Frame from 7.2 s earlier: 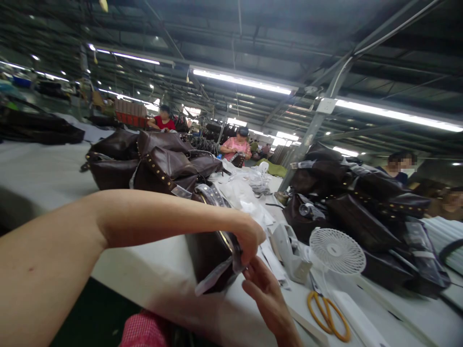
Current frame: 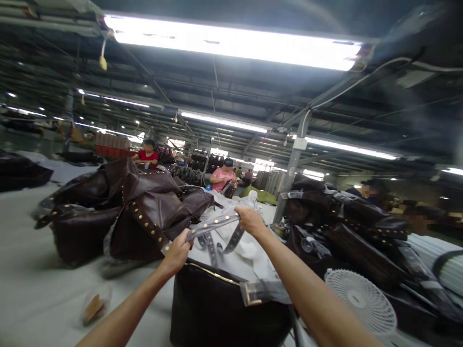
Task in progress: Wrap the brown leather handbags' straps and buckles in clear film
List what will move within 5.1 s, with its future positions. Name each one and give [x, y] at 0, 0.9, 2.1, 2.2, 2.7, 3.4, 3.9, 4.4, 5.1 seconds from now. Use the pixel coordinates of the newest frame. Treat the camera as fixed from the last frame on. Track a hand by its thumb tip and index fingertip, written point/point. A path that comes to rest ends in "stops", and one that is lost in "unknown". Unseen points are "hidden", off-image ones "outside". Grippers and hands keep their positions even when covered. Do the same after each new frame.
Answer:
brown leather handbag with film-wrapped studded strap: [226, 308] [239, 290] [236, 312] [246, 310] [261, 316] [253, 324] [245, 326] [239, 326] [238, 324]
right hand: [242, 218]/[235, 217] [439, 322]/outside outside outside/[456, 326] [452, 341]/[433, 344] [414, 317]/[389, 312] [350, 299]/[339, 299] [363, 343]/[331, 314] outside/[334, 346]

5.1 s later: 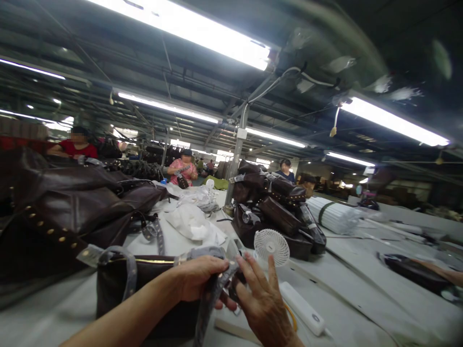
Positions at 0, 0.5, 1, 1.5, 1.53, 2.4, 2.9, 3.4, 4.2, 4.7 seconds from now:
brown leather handbag with film-wrapped studded strap: [150, 299] [157, 293] [154, 298] [158, 300] [157, 299] [159, 297] [154, 301] [156, 292] [158, 296] [160, 298]
left hand: [237, 262]/[237, 281] [243, 284]/[234, 293] [232, 305]/[229, 308] [221, 334]/[226, 331] [221, 335]/[224, 335] [225, 343]/[221, 332] [228, 329]/[226, 321] [232, 326]/[232, 316] outside/[235, 345] [231, 345]/outside
right hand: [242, 289]/[232, 285] [246, 283]/[239, 290] [235, 290]/[230, 289] [232, 311]/[242, 331] [234, 315]/[243, 333] [236, 335]/[224, 304] [231, 322]/[225, 295] unknown

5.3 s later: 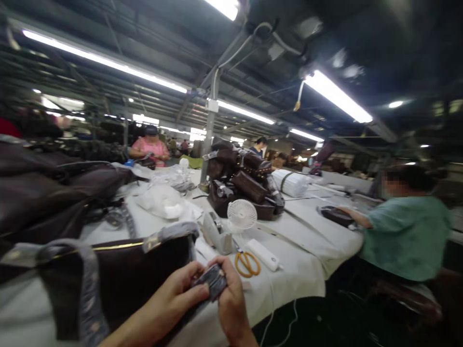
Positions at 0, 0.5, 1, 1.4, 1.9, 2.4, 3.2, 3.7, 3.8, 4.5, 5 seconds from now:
brown leather handbag with film-wrapped studded strap: [119, 285] [117, 284] [112, 287] [112, 289] [111, 288] [95, 296] [90, 302] [98, 282] [93, 282] [81, 303] [78, 302]
left hand: [210, 293]/[207, 292] [208, 303]/[207, 288] [206, 313]/[212, 302] [209, 309]/[215, 289] [196, 304]/[202, 298] [188, 258]/[187, 255] [166, 217]/[170, 218] [151, 211]/[159, 210] [149, 209]/[154, 211] [111, 201]/[125, 208] [105, 197]/[110, 201]
right hand: [210, 288]/[208, 275] [214, 269]/[203, 267] [213, 282]/[206, 272] [207, 291]/[205, 272] [202, 278]/[200, 275] [198, 245]/[187, 233] [177, 212]/[165, 204] [165, 208]/[162, 194] [159, 208]/[151, 192] [142, 200]/[137, 191] [120, 199]/[113, 183]

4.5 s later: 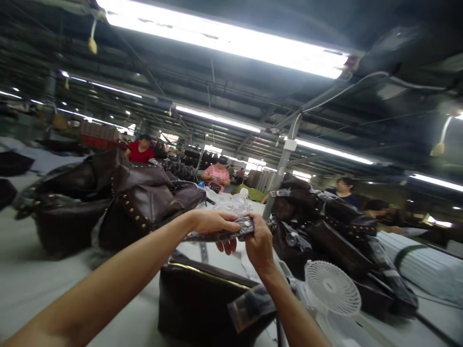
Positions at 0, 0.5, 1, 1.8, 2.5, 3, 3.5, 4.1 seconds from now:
brown leather handbag with film-wrapped studded strap: [213, 304] [208, 300] [206, 303] [197, 305] [206, 304] [204, 302] [210, 309] [209, 327]
left hand: [245, 227]/[240, 233] [234, 220]/[226, 222] [222, 231]/[221, 229] [218, 222]/[214, 229] [205, 231]/[203, 236] [208, 242]/[210, 237] [221, 258]/[218, 259] [222, 280]/[224, 278]
right hand: [248, 228]/[244, 218] [231, 221]/[228, 207] [233, 230]/[227, 219] [216, 225]/[209, 213] [210, 234]/[208, 221] [275, 315]/[253, 268] [270, 261]/[265, 273] [243, 271]/[233, 268]

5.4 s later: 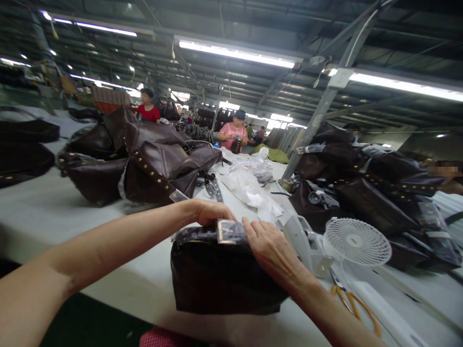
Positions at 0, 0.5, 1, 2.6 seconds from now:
left hand: [234, 231]/[235, 232] [243, 231]/[239, 233] [250, 231]/[246, 234] unknown
right hand: [253, 233]/[241, 222] [264, 240]/[254, 209] [249, 249]/[263, 213] [296, 255]/[292, 256]

